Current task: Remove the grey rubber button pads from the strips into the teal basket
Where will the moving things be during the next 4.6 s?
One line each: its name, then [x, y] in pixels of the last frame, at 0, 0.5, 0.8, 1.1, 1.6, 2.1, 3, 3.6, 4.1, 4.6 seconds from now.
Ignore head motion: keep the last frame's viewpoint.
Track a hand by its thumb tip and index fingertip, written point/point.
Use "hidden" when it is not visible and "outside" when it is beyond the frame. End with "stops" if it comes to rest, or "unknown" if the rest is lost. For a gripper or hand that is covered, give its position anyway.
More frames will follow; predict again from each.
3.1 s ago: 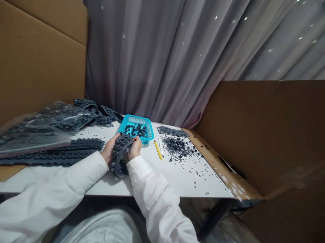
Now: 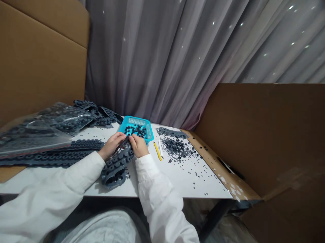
dark grey rubber strip of button pads: [118, 163] [120, 162] [117, 151] [120, 155] [120, 159] [119, 164] [118, 156] [121, 160] [119, 163] [117, 167]

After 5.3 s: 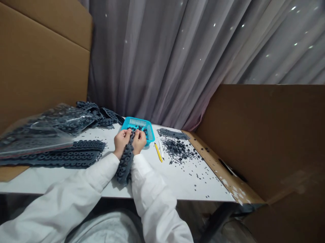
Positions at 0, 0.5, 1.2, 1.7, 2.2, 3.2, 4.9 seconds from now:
dark grey rubber strip of button pads: [126, 160] [127, 156] [129, 164] [129, 164] [131, 156] [127, 168] [124, 169]
left hand: [131, 128]/[131, 132] [127, 127]/[129, 129] [136, 136]/[136, 127] [136, 133]/[136, 132] [128, 128]/[129, 127] [129, 135]/[129, 131] [130, 128]/[130, 135]
right hand: [138, 129]/[135, 134] [146, 128]/[140, 132] [134, 134]/[137, 136] [134, 131]/[136, 139] [146, 127]/[143, 131] [132, 135]/[138, 141] [143, 135]/[145, 132]

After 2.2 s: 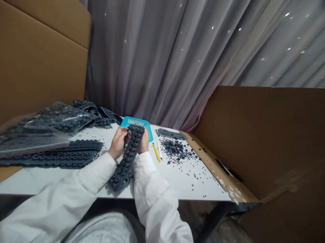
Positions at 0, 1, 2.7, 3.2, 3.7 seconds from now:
dark grey rubber strip of button pads: [128, 157] [125, 169] [122, 169] stops
left hand: [126, 128]/[127, 127] [127, 135]/[127, 131] [128, 128]/[128, 135] [131, 131]/[133, 134] [128, 128]/[129, 134]
right hand: [144, 127]/[141, 131] [130, 135]/[136, 141] [141, 135]/[143, 132] [131, 133]/[135, 141] [141, 128]/[141, 137]

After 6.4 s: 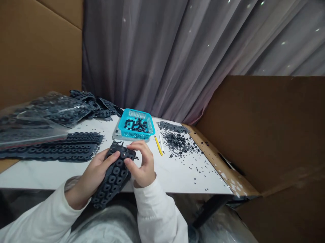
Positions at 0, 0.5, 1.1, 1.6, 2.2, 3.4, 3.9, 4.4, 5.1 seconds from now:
dark grey rubber strip of button pads: [114, 177] [114, 179] [114, 157] [130, 146] [128, 145] hidden [120, 159] [121, 160] [121, 162]
left hand: [121, 152]/[120, 153] [124, 154]/[123, 158] [135, 133]/[132, 135] [133, 114]/[134, 117] [132, 96]/[131, 107] unknown
right hand: [125, 158]/[125, 149] [127, 163]/[128, 162] [129, 136]/[133, 139] [138, 119]/[134, 122] [162, 115]/[151, 122] [167, 122]/[149, 135] [151, 120]/[155, 126] [136, 130]/[140, 135] [132, 136]/[135, 140]

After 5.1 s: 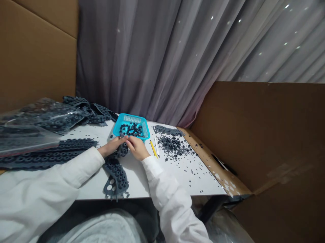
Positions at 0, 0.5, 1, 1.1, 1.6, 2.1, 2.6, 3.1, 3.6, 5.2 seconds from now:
dark grey rubber strip of button pads: [115, 168] [116, 164] [115, 165] [114, 165] [113, 162] [114, 164] [113, 169] [114, 167] [114, 165] hidden
left hand: [130, 138]/[128, 139] [120, 124]/[120, 131] [117, 123]/[118, 131] [117, 123]/[118, 131] [127, 131]/[125, 132] [125, 125]/[125, 131] [119, 130]/[119, 132] stops
right hand: [126, 141]/[130, 145] [125, 127]/[124, 132] [127, 127]/[124, 132] [127, 127]/[124, 132] [125, 129]/[128, 136] [127, 127]/[126, 135] [128, 132]/[125, 136] [131, 129]/[127, 134] [131, 129]/[125, 134] [146, 124]/[142, 130]

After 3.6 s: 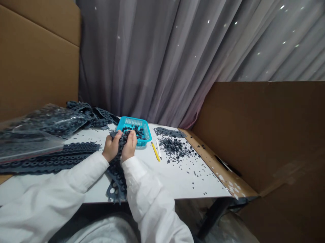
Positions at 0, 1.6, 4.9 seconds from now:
right hand: [133, 131]/[127, 136] [148, 127]/[143, 132] [142, 133]/[144, 133]

